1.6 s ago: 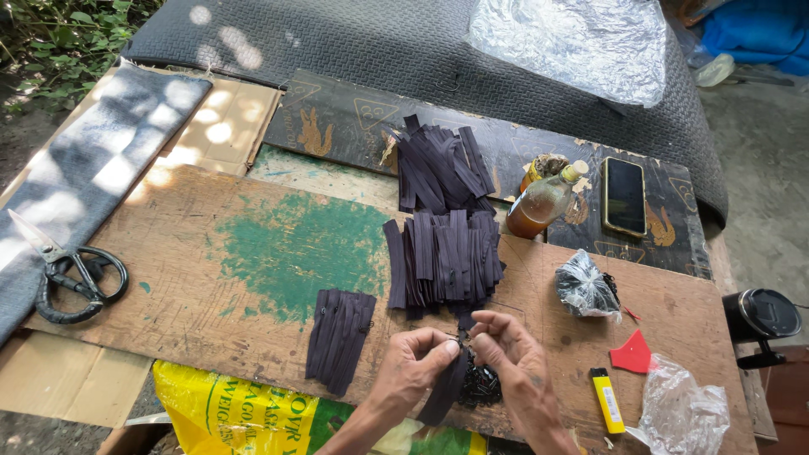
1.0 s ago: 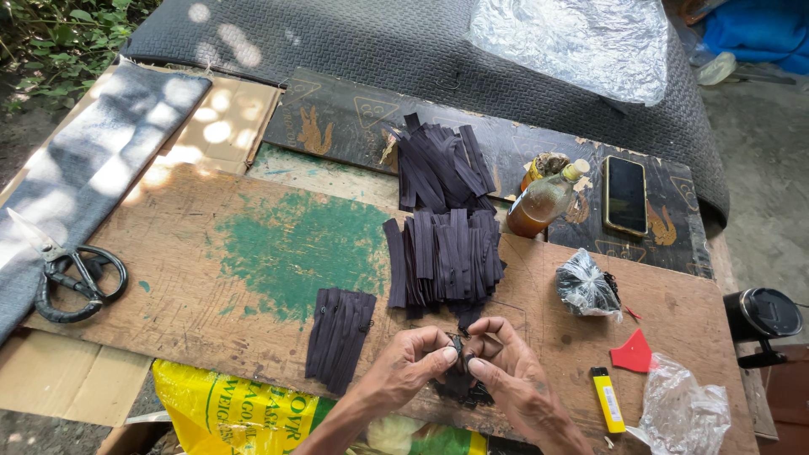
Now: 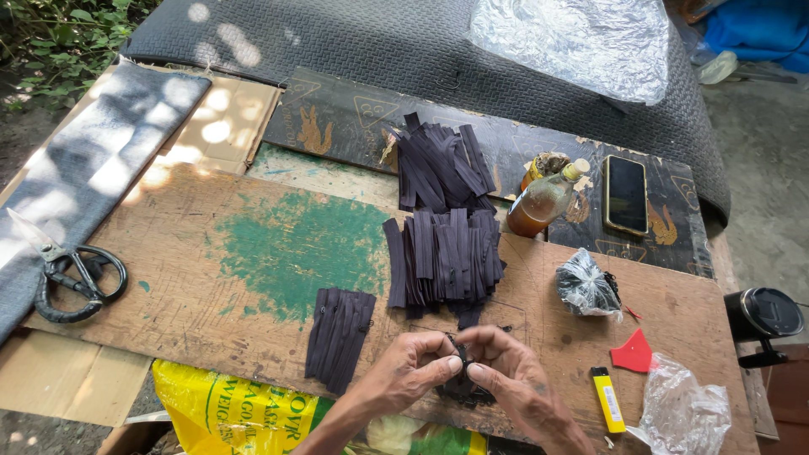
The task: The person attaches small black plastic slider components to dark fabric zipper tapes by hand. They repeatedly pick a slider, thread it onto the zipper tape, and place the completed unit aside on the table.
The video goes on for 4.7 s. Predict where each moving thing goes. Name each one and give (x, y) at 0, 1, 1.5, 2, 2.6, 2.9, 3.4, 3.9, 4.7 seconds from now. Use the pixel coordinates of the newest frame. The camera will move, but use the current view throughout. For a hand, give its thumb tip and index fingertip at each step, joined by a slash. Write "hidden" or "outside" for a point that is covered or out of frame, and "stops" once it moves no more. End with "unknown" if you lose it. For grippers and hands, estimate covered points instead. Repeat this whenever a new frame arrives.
dark zipper tape: (459, 370) (456, 384) (459, 384) (462, 385) (464, 387) (461, 383) (461, 379) (456, 380) (458, 390)
small black zipper slider: (456, 340) (462, 351) (461, 353) (467, 357) (471, 357) (471, 353) (469, 352) (462, 348) (459, 347)
left hand: (460, 363)/(456, 371) (456, 360)/(460, 364) (457, 359)/(460, 364) (466, 363)/(464, 363) (466, 359)/(468, 362) (468, 353)/(467, 361) (455, 346)/(465, 356) (457, 335)/(458, 345) (453, 332)/(453, 346)
right hand: (476, 374)/(467, 345) (475, 369)/(468, 351) (475, 370)/(469, 355) (476, 367)/(476, 358) (480, 368)/(481, 363) (477, 363)/(477, 359) (478, 361)/(492, 338) (458, 375)/(465, 349) (465, 361)/(462, 355)

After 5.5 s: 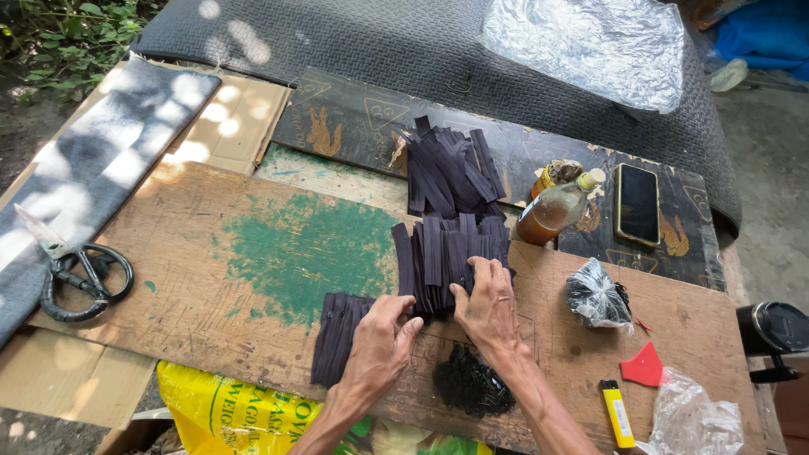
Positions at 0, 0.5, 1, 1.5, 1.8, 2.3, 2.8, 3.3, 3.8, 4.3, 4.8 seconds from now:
dark zipper tape: hidden hidden hidden hidden hidden hidden (449, 258) (465, 324) (459, 379) (463, 379) (465, 382)
left hand: (416, 323)/(410, 303) (441, 326)/(430, 285) (358, 343)/(347, 313) (428, 261)/(417, 249) (444, 272)/(423, 236) (406, 279)/(405, 264) (415, 293)/(409, 266) (459, 354)/(463, 347) (465, 355)/(465, 340) (470, 359)/(471, 353) (468, 350)/(467, 356)
right hand: (457, 285)/(473, 264) (486, 311)/(479, 306) (470, 269)/(468, 260) (468, 289)/(465, 275) (469, 293)/(466, 280) (452, 298)/(452, 275) (458, 279)/(456, 271) (494, 344)/(494, 326) (474, 364)/(472, 350) (479, 361)/(474, 356) (481, 355)/(472, 355)

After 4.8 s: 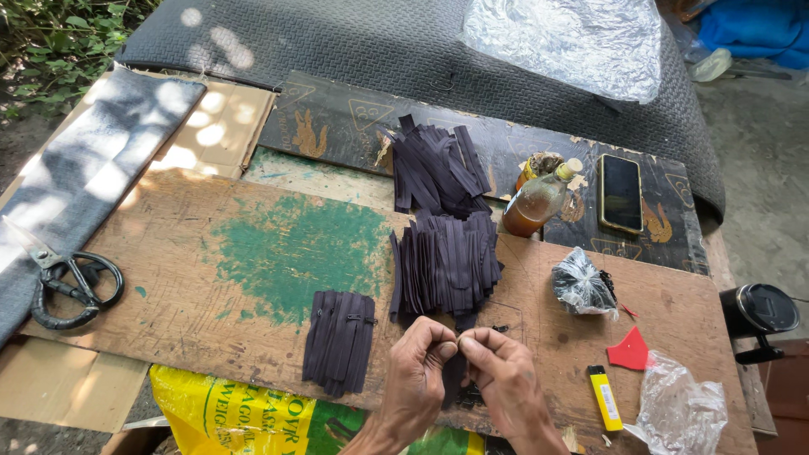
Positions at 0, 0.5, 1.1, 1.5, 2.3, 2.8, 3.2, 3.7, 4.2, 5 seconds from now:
dark zipper tape: (453, 372) (446, 376) (421, 365) (423, 371) (410, 366) (422, 377) (432, 381) (443, 394) (439, 394) (444, 404)
small black zipper slider: hidden hidden hidden hidden hidden (460, 328) (469, 343) (476, 337) (473, 343) (466, 357)
left hand: (453, 340)/(452, 346) (455, 358)/(455, 357) (431, 339)/(429, 339) (437, 341)/(435, 340) (419, 332)/(418, 335) (432, 341)/(435, 343) (441, 345)/(445, 349) (455, 358)/(459, 356) (454, 356)/(457, 353) (460, 362)/(462, 370)
right hand: (468, 344)/(460, 346) (469, 335)/(461, 336) (479, 339)/(473, 336) (465, 337)/(456, 330) (445, 328)/(436, 322) (469, 324)/(460, 324) (479, 349)/(469, 340) (487, 340)/(473, 324) (484, 345)/(476, 334) (478, 359)/(472, 351)

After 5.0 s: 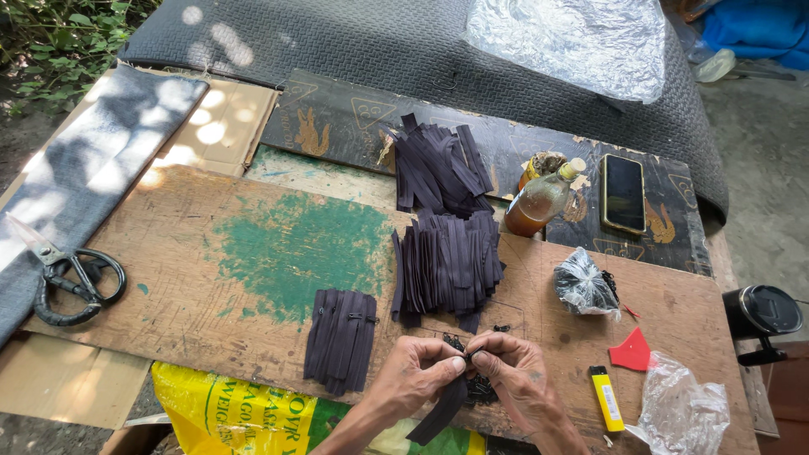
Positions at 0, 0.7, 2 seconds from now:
dark zipper tape: (445, 403) (440, 396) (457, 373)
right hand: (479, 358)/(473, 350) (471, 351)/(467, 336) (474, 378)/(470, 337)

